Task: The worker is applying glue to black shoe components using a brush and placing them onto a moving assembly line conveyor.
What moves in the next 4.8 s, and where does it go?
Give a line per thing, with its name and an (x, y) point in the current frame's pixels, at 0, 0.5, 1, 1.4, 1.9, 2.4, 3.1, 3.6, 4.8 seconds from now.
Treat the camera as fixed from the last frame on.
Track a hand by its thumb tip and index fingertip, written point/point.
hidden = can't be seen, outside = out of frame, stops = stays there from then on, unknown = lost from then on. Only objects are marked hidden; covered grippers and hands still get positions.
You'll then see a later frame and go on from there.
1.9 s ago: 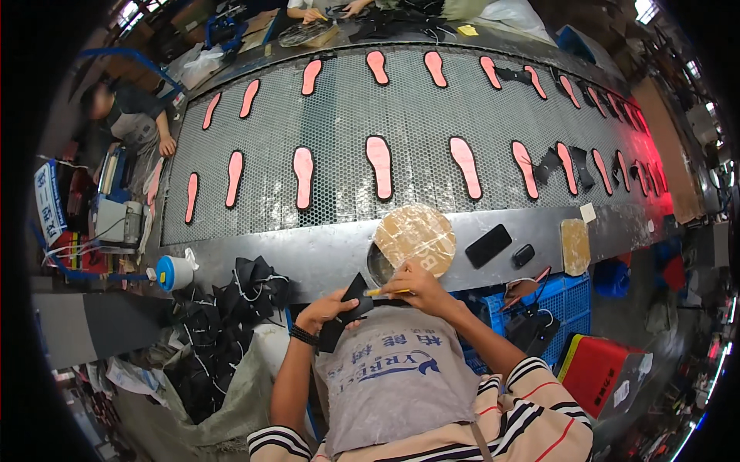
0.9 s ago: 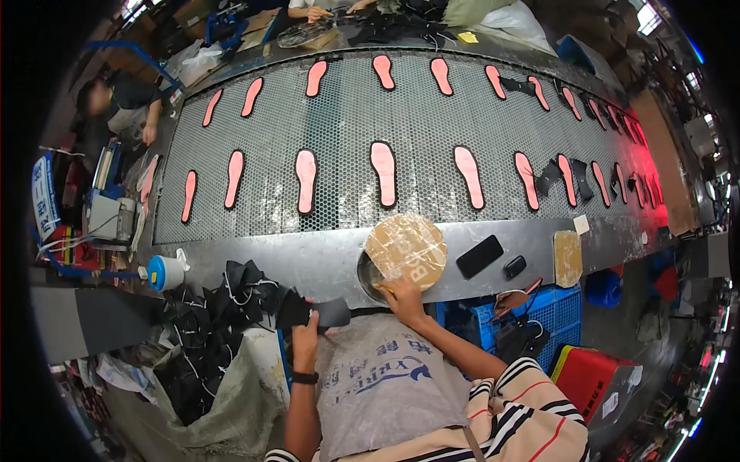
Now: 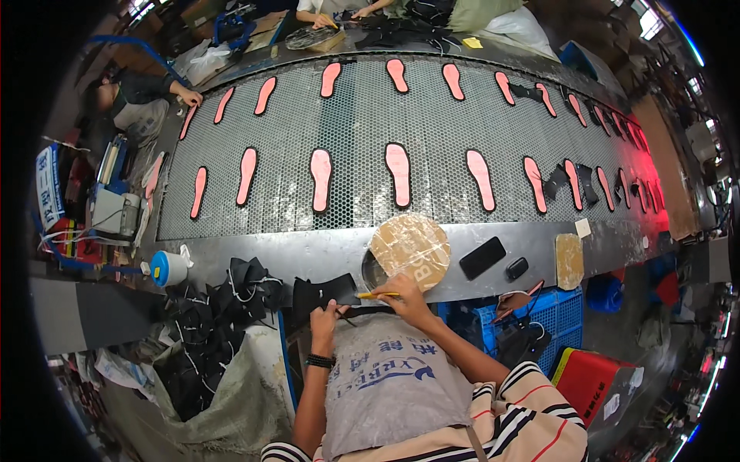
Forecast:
yellow glue brush: (379, 296) (377, 288) (393, 295) (444, 296) (479, 311) (517, 334) (500, 358) (423, 302) (367, 281)
black shoe upper piece: (323, 295) (339, 270) (308, 260) (465, 184) (466, 242) (466, 211) (537, 161) stops
left hand: (333, 299)/(337, 308) (333, 278)/(324, 274) (328, 261)/(332, 265) (468, 195)/(465, 197) (464, 234)/(448, 237) (468, 223)/(458, 213) (504, 152)/(493, 140) (242, 323)/(238, 320) (329, 288)/(332, 291)
right hand: (381, 296)/(378, 290) (381, 290)/(381, 284) (394, 297)/(396, 289) (447, 309)/(451, 303) (481, 327)/(482, 321) (514, 351)/(519, 346) (498, 371)/(502, 364) (441, 291)/(436, 291) (369, 286)/(370, 278)

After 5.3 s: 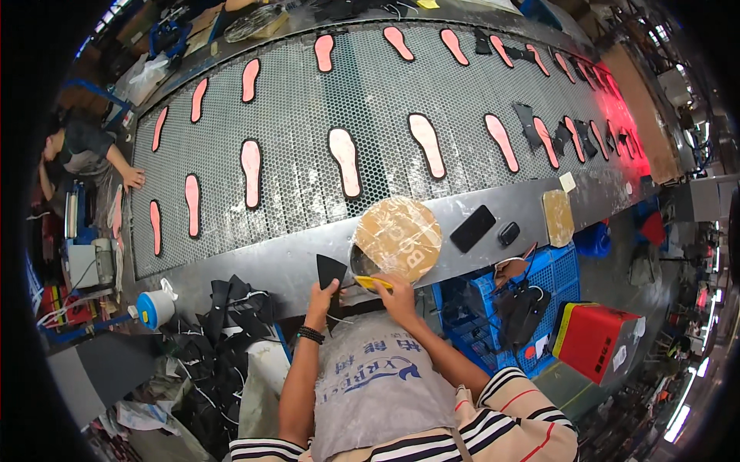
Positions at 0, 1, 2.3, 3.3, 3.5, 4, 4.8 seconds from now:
yellow glue brush: (371, 282) (363, 285) (340, 293) (394, 312) (393, 307) (356, 302) (350, 296)
black shoe upper piece: (331, 277) (298, 337) (304, 277) (485, 141) stops
left hand: (337, 283)/(338, 286) (309, 338)/(310, 321) (305, 280)/(308, 282) (334, 191)/(321, 170) (234, 298)/(206, 296) (248, 348)/(234, 335) (256, 327)/(258, 315)
right hand: (378, 282)/(377, 275) (365, 287)/(365, 280) (346, 291)/(345, 285) (399, 310)/(395, 306) (397, 304)/(394, 299) (363, 297)/(358, 295) (353, 295)/(350, 290)

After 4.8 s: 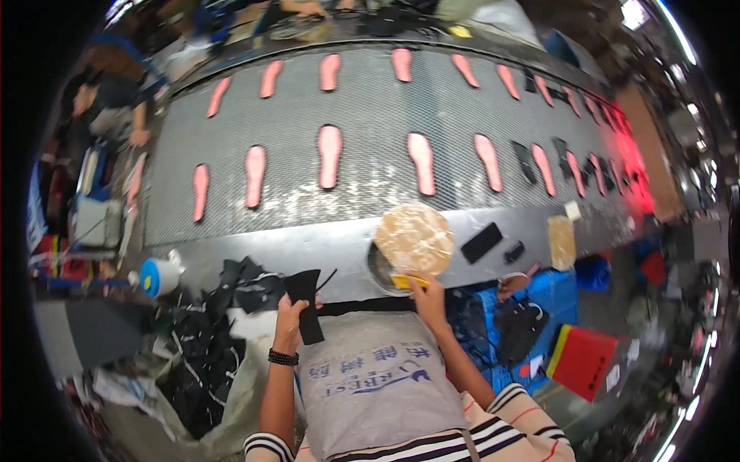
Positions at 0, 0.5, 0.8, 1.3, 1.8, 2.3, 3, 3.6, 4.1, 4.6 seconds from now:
yellow glue brush: (408, 281) (385, 293) (380, 284) (391, 281) (382, 280) (381, 275) (392, 300) (387, 276) (369, 274) (379, 284)
black shoe upper piece: (305, 303) (329, 277) (349, 332) (336, 296) (346, 273) (340, 301) (339, 304) (318, 310) (314, 285) (311, 267)
left hand: (307, 300)/(309, 289) (307, 264)/(317, 257) (316, 302)/(339, 303) (339, 290)/(341, 293) (347, 281)/(345, 279) (350, 288)/(351, 292) (347, 289)/(351, 291) (320, 309)/(321, 303) (321, 284)/(314, 308) (314, 261)/(326, 278)
right hand: (412, 280)/(408, 275) (364, 310)/(371, 301) (362, 298)/(373, 291) (387, 283)/(386, 274) (382, 281)/(381, 274) (381, 280)/(377, 269) (392, 305)/(386, 298) (384, 278)/(384, 272) (370, 277)/(367, 270) (373, 288)/(372, 281)

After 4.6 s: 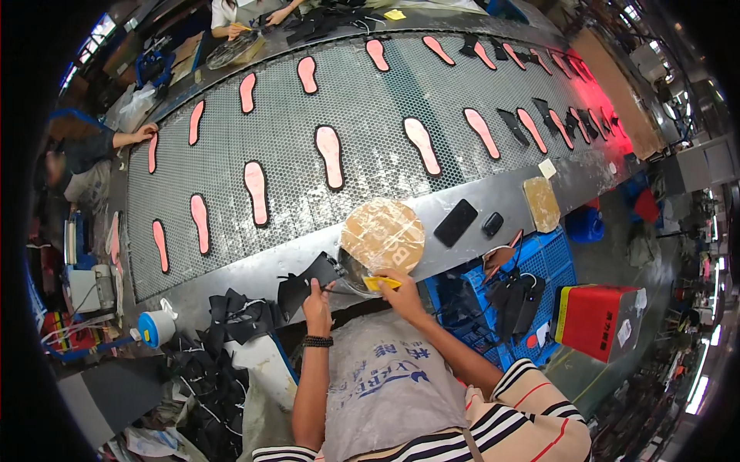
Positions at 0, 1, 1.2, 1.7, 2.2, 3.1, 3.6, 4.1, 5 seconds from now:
yellow glue brush: (380, 283) (416, 304) (414, 304) (373, 307) (359, 302) (352, 287) (354, 289) (356, 285) (337, 300)
black shoe upper piece: (308, 283) (421, 154) (457, 131) stops
black shoe upper piece: hidden hidden hidden hidden hidden (282, 325) (313, 305) (309, 310) (303, 326)
left hand: (308, 277)/(325, 291) (409, 168)/(408, 167) (393, 140)/(396, 142) (255, 351)/(228, 333) (260, 340)/(248, 318) (286, 331)/(282, 314) (319, 300)/(320, 303) (306, 294)/(309, 299) (314, 312)/(319, 313)
right hand: (376, 288)/(372, 282) (417, 302)/(415, 299) (414, 300)/(411, 298) (373, 304)/(370, 303) (360, 299)/(357, 298) (351, 291)/(348, 283) (352, 291)/(349, 282) (354, 287)/(352, 278) (340, 303)/(331, 296)

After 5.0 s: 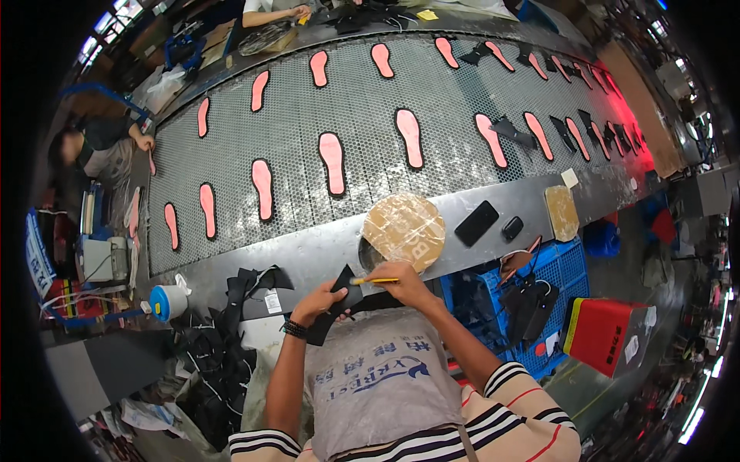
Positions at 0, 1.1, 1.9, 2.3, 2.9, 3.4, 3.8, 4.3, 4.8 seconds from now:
yellow glue brush: (373, 281) (381, 268) (378, 276) (385, 295) (370, 267) (388, 278) (385, 265) (369, 272) (398, 274)
black shoe upper piece: (334, 304) (321, 291) (326, 286) (323, 275) (328, 275) (316, 272) (324, 271) (327, 274) (322, 232)
left hand: (347, 291)/(351, 293) (312, 293)/(319, 302) (321, 286)/(322, 297) (321, 276)/(323, 288) (325, 275)/(326, 277) (322, 271)/(331, 270) (324, 270)/(329, 271) (326, 271)/(315, 264) (336, 236)/(338, 233)
right hand: (375, 284)/(368, 276) (383, 269)/(378, 264) (382, 281)/(376, 274) (386, 302)/(379, 295) (373, 270)/(368, 261) (387, 284)/(382, 277) (385, 266)/(382, 258) (373, 271)/(371, 264) (398, 274)/(399, 267)

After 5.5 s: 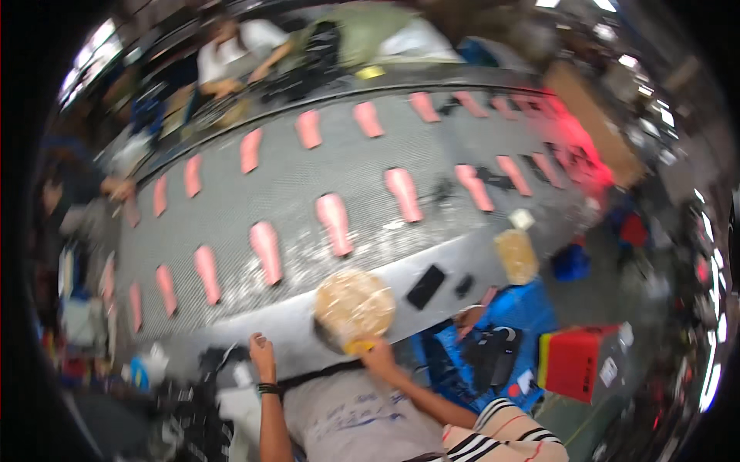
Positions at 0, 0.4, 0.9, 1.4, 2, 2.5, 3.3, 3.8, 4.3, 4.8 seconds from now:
yellow glue brush: (360, 345) (348, 350) (346, 345) (323, 342) (257, 363) (272, 360) (307, 353) (310, 350) (311, 348) (281, 351)
black shoe upper piece: hidden (231, 355) (234, 341) (192, 343) (174, 374) (211, 379) (262, 366) (273, 361) (271, 362) (262, 385)
black shoe upper piece: hidden hidden hidden (217, 373) (221, 373) (201, 375) stops
left hand: (268, 344)/(261, 334) (232, 380)/(220, 364) (232, 338)/(227, 334) (183, 330)/(190, 329) (152, 371)/(158, 353) (212, 374)/(223, 371) (271, 361)/(268, 356) (286, 360)/(280, 349) (282, 360)/(276, 347) (266, 378)/(273, 359)
right hand: (357, 348)/(355, 339) (350, 349)/(348, 345) (348, 343)/(347, 338) (315, 345)/(315, 344) (244, 372)/(255, 368) (254, 350)/(255, 353) (298, 354)/(298, 347) (307, 349)/(308, 343) (307, 351)/(307, 344) (280, 355)/(275, 348)

